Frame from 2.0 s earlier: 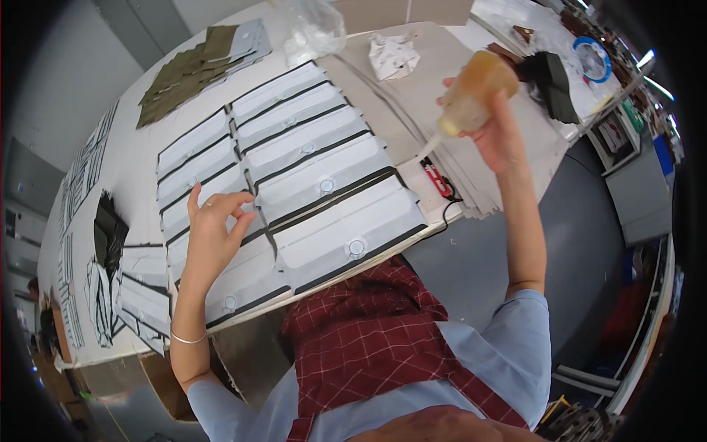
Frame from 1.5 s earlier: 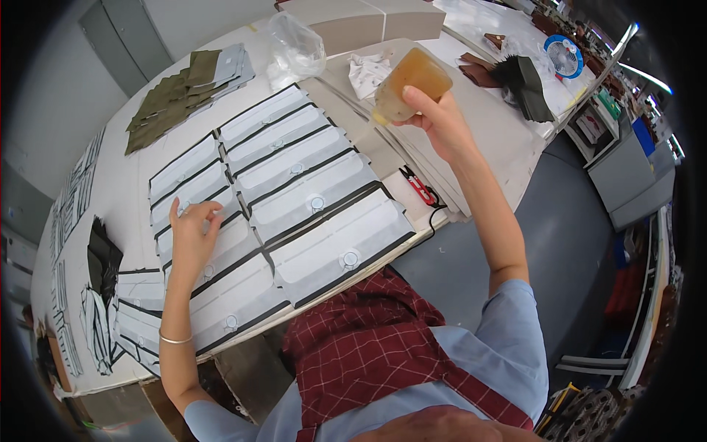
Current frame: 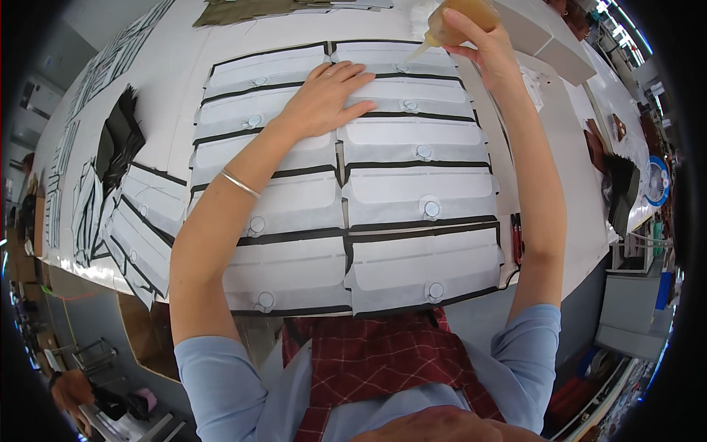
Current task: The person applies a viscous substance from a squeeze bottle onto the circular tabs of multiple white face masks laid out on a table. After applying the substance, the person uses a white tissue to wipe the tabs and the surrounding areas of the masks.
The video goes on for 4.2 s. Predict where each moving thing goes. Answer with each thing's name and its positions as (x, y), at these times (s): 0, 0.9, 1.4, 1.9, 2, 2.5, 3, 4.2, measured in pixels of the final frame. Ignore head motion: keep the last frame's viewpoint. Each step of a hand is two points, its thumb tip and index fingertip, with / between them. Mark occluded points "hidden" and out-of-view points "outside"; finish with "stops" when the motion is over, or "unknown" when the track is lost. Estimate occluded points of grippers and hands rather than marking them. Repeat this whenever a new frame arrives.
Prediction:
squeeze bottle of amber glue: (461, 20) (474, 11) (476, 14) (452, 24) (450, 24) (453, 24) (450, 26) (493, 46)
right hand: (447, 15)/(452, 11) (468, 6)/outside (466, 11)/(467, 5) (432, 23)/(442, 17) (429, 25)/(439, 16) (432, 25)/(446, 11) (425, 31)/(443, 8) (480, 39)/(487, 31)

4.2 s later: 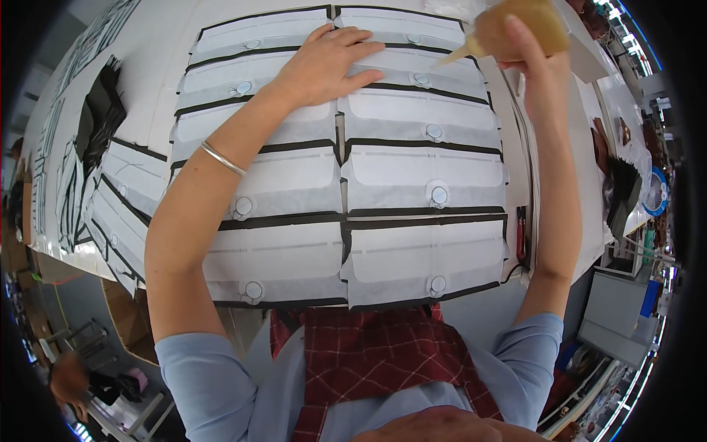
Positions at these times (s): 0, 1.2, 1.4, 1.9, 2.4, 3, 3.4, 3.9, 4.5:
squeeze bottle of amber glue: (519, 31) (566, 67) (577, 90) (506, 85) (505, 95) (538, 168) (530, 174) (550, 179) (563, 220)
left hand: (376, 76)/(376, 45) (374, 77)/(373, 45) (374, 76)/(378, 43) (394, 192)/(392, 140) (392, 207)/(395, 142) (391, 274)/(403, 208) (388, 279)/(398, 214) (387, 279)/(399, 215) (382, 334)/(406, 276)
right hand: (508, 21)/(513, 14) (534, 59)/(549, 46) (574, 88)/(577, 69) (487, 92)/(490, 75) (480, 110)/(493, 79) (533, 175)/(530, 145) (499, 192)/(519, 140) (524, 202)/(553, 150) (570, 247)/(564, 180)

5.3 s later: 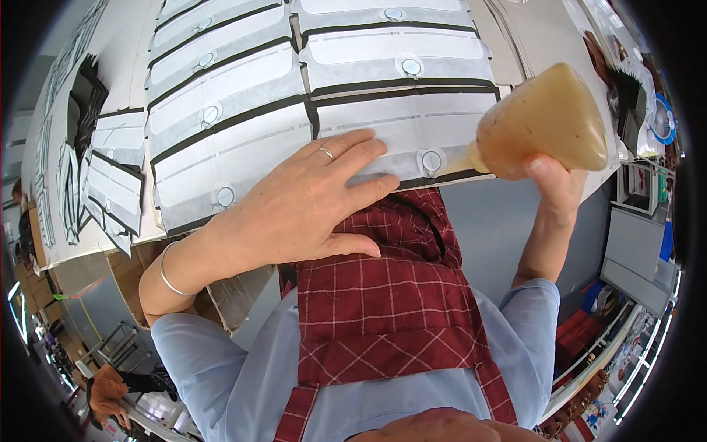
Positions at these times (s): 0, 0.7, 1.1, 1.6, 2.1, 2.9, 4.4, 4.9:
squeeze bottle of amber glue: (539, 124) (660, 164) (493, 17) (216, 79) (238, 72) outside outside outside

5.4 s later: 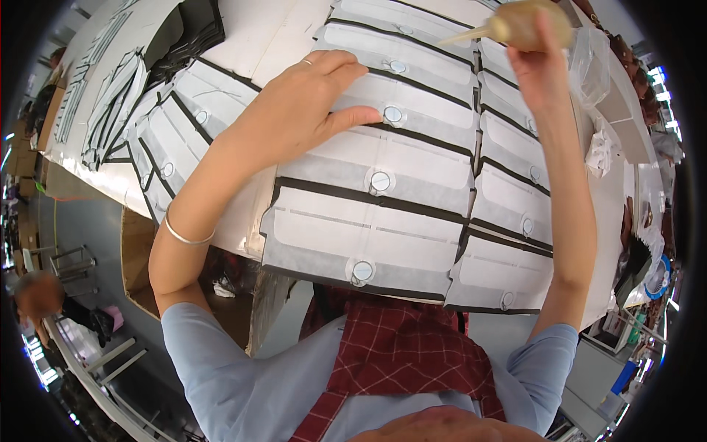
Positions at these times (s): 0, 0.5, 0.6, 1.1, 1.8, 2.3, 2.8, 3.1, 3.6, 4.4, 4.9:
squeeze bottle of amber glue: (530, 25) (463, 16) (462, 15) (553, 18) outside outside outside (578, 43) (634, 289) (629, 265) (634, 267)
crumpled white tissue: (599, 152) (599, 152) (599, 152) (599, 152) (599, 152) (599, 152) (599, 152) (599, 152) (599, 152) (610, 182) (613, 238)
left hand: (366, 118)/(360, 72) (370, 110)/(363, 71) (369, 110)/(363, 71) (369, 98)/(361, 64) (390, 64)/(379, 37) (391, 67)/(378, 35) (389, 70)/(376, 34) (384, 70)/(375, 34) (431, 37)/(425, 16) (603, 176)/(597, 175) (616, 220)/(608, 227)
right hand: (543, 20)/(522, 12) (459, 1)/(451, 4) (456, 0)/(448, 3) (575, 12)/outside outside outside outside (605, 41)/(577, 19) (634, 308)/(639, 282) (635, 270)/(631, 253) (640, 274)/(636, 253)

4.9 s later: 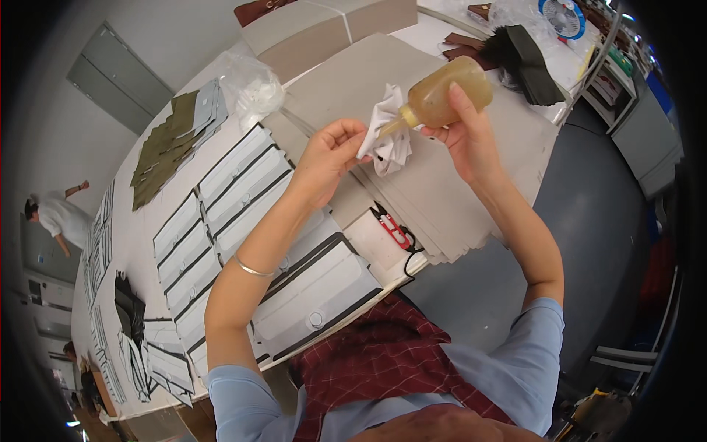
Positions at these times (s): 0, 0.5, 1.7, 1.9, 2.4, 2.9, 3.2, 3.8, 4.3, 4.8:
squeeze bottle of amber glue: (447, 94) (466, 88) (470, 94) (425, 97) (213, 138) (205, 145) (203, 149) (204, 153) (207, 134) (212, 166)
crumpled white tissue: (386, 133) (388, 138) (340, 93) stops
left hand: (359, 125)/(373, 135) (378, 131)/(375, 136) (278, 126)/(279, 124) (204, 169)/(209, 163) (197, 226)/(195, 213) (206, 226)/(202, 214) (209, 230)/(200, 213) (215, 233)/(201, 212) (200, 232)/(197, 216) (216, 268)/(210, 247)
right hand: (456, 86)/(435, 83) (482, 81)/(455, 71) (486, 92)/(459, 76) (431, 93)/(411, 83) (203, 143)/(210, 133) (194, 149)/(202, 141) (192, 153)/(200, 143) (193, 159)/(200, 149) (203, 122)/(199, 131) (201, 169)/(209, 162)

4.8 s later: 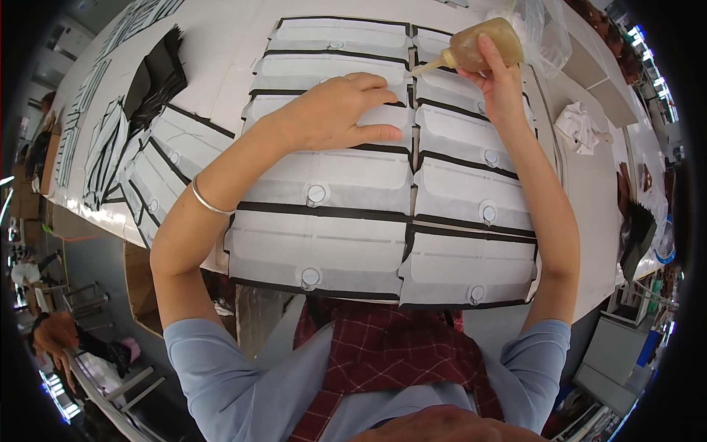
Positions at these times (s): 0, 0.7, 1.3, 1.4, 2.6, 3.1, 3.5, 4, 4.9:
squeeze bottle of amber glue: (484, 46) (479, 56) (494, 75) (494, 75) (530, 106) (501, 133) (499, 143) (552, 162) (507, 201)
left hand: (393, 136)/(389, 101) (392, 137)/(389, 104) (384, 189)/(389, 139) (384, 189)/(388, 139) (372, 208)/(381, 147) (373, 269)/(388, 203) (374, 270)/(388, 203) (370, 269)/(385, 206) (328, 326)/(356, 261)
right hand: (484, 39)/(473, 35) (482, 49)/(468, 44) (494, 67)/(480, 63) (494, 67)/(480, 62) (556, 100)/(516, 81) (502, 130)/(487, 115) (502, 140)/(487, 122) (577, 161)/(537, 131) (520, 206)/(495, 176)

